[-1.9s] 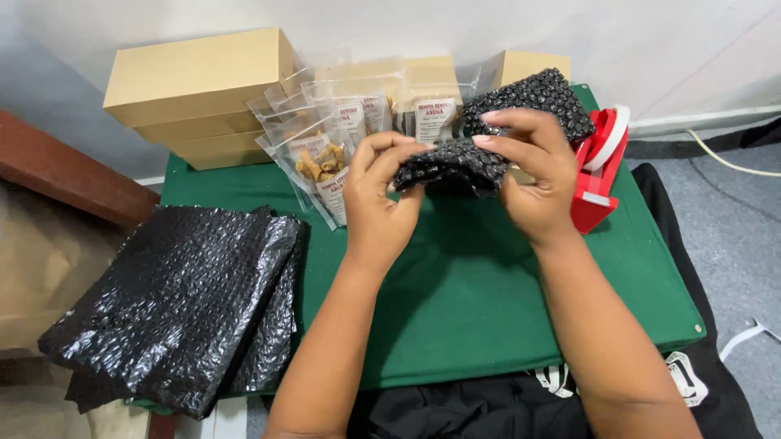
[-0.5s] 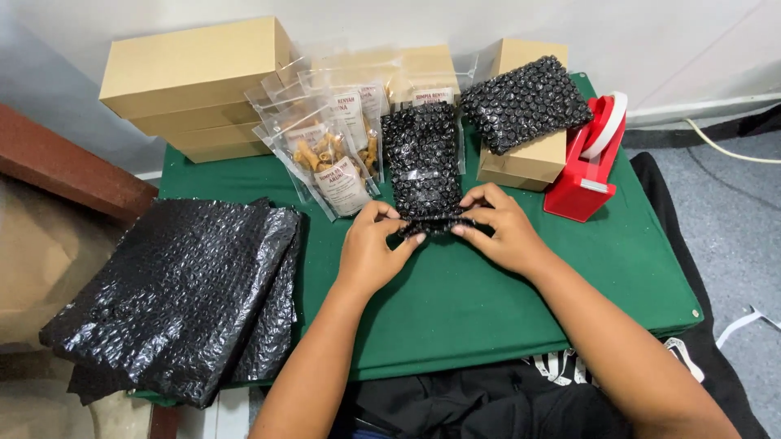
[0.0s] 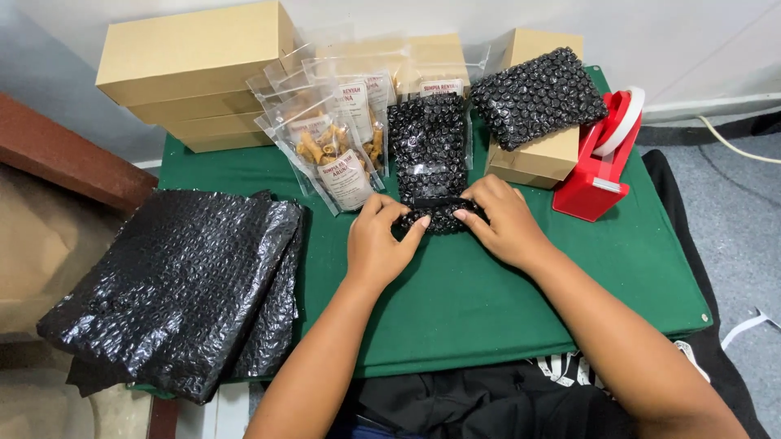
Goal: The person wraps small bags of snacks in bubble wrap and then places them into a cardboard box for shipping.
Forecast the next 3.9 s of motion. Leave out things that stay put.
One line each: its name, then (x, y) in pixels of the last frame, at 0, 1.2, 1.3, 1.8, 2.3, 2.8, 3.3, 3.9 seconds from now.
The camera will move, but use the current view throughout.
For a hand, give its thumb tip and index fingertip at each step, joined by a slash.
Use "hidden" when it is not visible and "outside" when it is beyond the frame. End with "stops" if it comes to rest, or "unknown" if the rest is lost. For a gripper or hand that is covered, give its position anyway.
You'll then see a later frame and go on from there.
black bubble-wrapped snack bag: (428, 163) (429, 163) (430, 164) (434, 159) (446, 152) (447, 155) (436, 149) (433, 148)
left hand: (423, 223)/(408, 215) (423, 214)/(405, 212) (426, 214)/(401, 202) (436, 213)/(418, 191) (425, 194)/(424, 178) (443, 211)/(422, 179) (426, 202)/(408, 175) (427, 204)/(402, 172)
right hand: (457, 214)/(463, 202) (463, 202)/(471, 211) (466, 200)/(471, 211) (470, 204)/(478, 193) (482, 197)/(486, 194) (479, 196)/(485, 193) (513, 196)/(510, 188) (610, 163)/(596, 170)

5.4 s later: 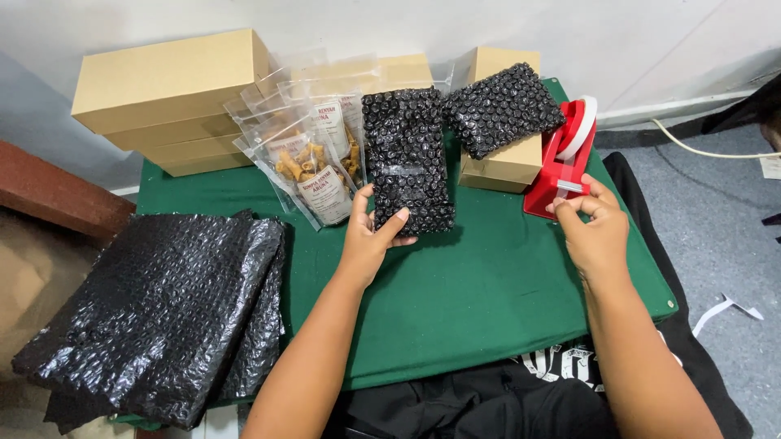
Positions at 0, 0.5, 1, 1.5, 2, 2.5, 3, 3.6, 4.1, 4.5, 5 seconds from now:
black bubble-wrapped snack bag: (408, 161) (416, 170) (416, 171) (416, 171) (416, 168) (419, 167) (424, 168) (425, 168) (425, 169) (423, 168) (418, 165)
strip of clear tape: (563, 191) (560, 196) (561, 200) (513, 235) (436, 241) (430, 224) (432, 223) (429, 221) (428, 219) (426, 216) (428, 210)
left hand: (400, 213)/(378, 188) (408, 216)/(388, 190) (408, 215)/(390, 192) (406, 217)/(388, 192) (404, 215)/(387, 186) (406, 217)/(391, 185) (408, 218)/(394, 187) (410, 218)/(396, 188) (411, 219)/(395, 187) stops
right hand: (558, 203)/(554, 204) (561, 201)/(554, 201) (562, 209)/(559, 211) (522, 237)/(524, 240) (450, 242)/(461, 253) (443, 225)/(448, 238) (445, 226)/(451, 236) (443, 221)/(453, 232) (430, 218)/(446, 231) (430, 217)/(445, 228) (438, 209)/(438, 222)

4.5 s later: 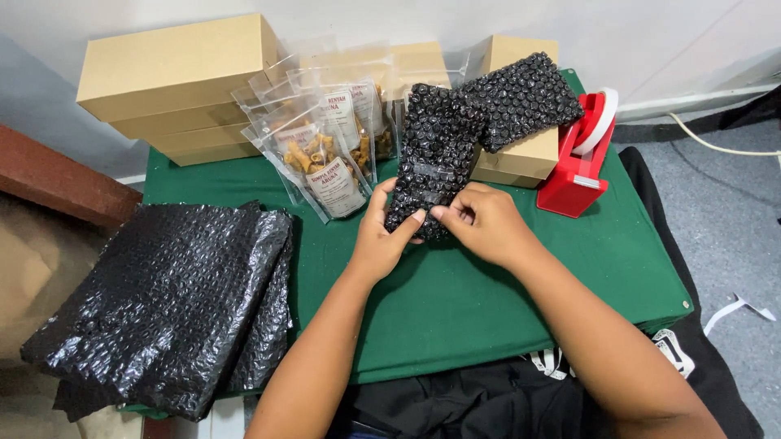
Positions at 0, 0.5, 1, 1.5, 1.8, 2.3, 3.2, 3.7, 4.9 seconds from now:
black bubble-wrapped snack bag: (436, 161) (430, 158) (437, 160) (423, 153) (418, 149) (415, 148) (411, 143) (417, 146) (420, 145)
left hand: (420, 213)/(404, 182) (416, 211)/(400, 179) (421, 214)/(403, 180) (410, 207)/(389, 174) (406, 204)/(383, 173) (406, 204)/(382, 172) (398, 204)/(381, 170) stops
right hand: (442, 212)/(457, 223) (451, 204)/(450, 218) (439, 213)/(466, 222) (469, 183)/(474, 225) (477, 195)/(476, 202) (471, 200)/(468, 201) (464, 195)/(464, 193) (458, 190)/(456, 190) (602, 170)/(591, 171)

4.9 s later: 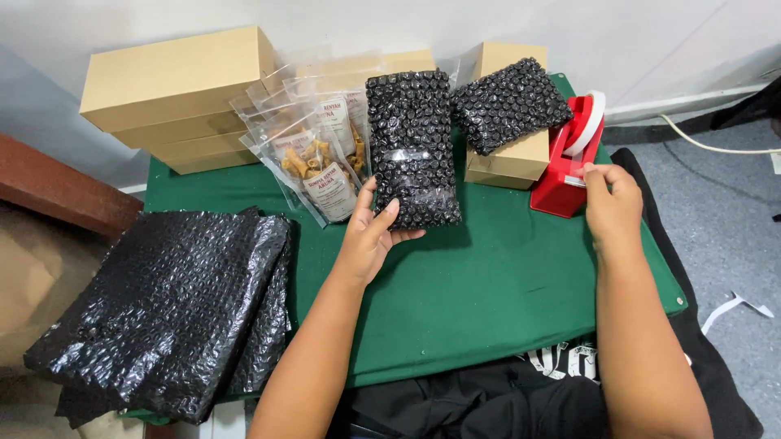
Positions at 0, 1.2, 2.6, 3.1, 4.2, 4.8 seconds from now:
black bubble-wrapped snack bag: (412, 150) (410, 150) (420, 155) (431, 162) stops
strip of clear tape: (578, 168) (578, 184) (568, 225) (447, 229) (405, 210) (402, 208)
left hand: (394, 204)/(377, 175) (390, 205)/(380, 176) (395, 204)/(385, 175) (404, 213)/(397, 182) (408, 216)/(400, 185) (392, 204)/(401, 182)
right hand: (590, 171)/(580, 172) (582, 188)/(580, 189) (584, 227)/(580, 231) (466, 231)/(464, 238) (411, 211)/(422, 219) (411, 215)/(423, 218)

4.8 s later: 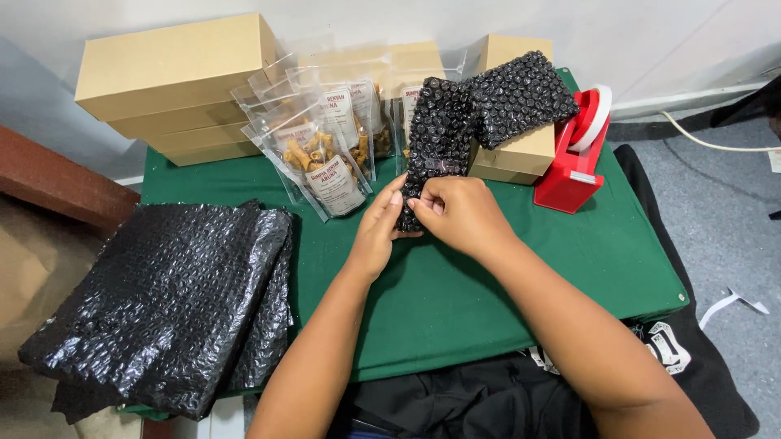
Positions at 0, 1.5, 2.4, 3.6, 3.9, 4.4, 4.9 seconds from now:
black bubble-wrapped snack bag: (438, 152) (437, 153) (430, 152) (428, 148) (433, 148) (419, 207) (428, 224)
left hand: (398, 197)/(406, 175) (409, 204)/(406, 180) (398, 201)/(395, 180) (398, 197)/(394, 170) (399, 198)/(396, 171) (413, 196)/(391, 175) (415, 192)/(400, 181)
right hand: (417, 208)/(429, 211) (435, 199)/(442, 209) (469, 176)/(463, 201) (443, 200)/(470, 191) (455, 184)/(476, 156) (446, 223)/(448, 195) (435, 193)/(437, 184)

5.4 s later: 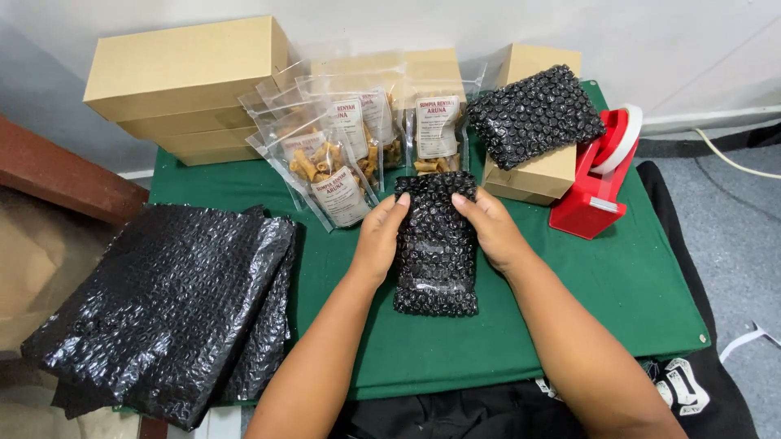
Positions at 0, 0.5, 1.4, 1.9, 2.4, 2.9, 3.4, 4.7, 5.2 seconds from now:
black bubble-wrapped snack bag: (436, 244) (436, 256) (436, 260) stops
left hand: (413, 195)/(425, 196) (425, 211)/(427, 202) (422, 218)/(425, 202) (414, 230)/(426, 222) (433, 216)/(438, 210) (432, 222)/(431, 213) (432, 223)/(435, 216) (430, 226)/(428, 219) (431, 226)/(428, 218)
right hand: (455, 196)/(444, 191) (443, 214)/(443, 210) (448, 217)/(444, 199) (457, 225)/(450, 223) (458, 223)/(451, 223) (486, 187)/(459, 202) (456, 224)/(450, 202) (605, 194)/(603, 187) (610, 204)/(610, 198)

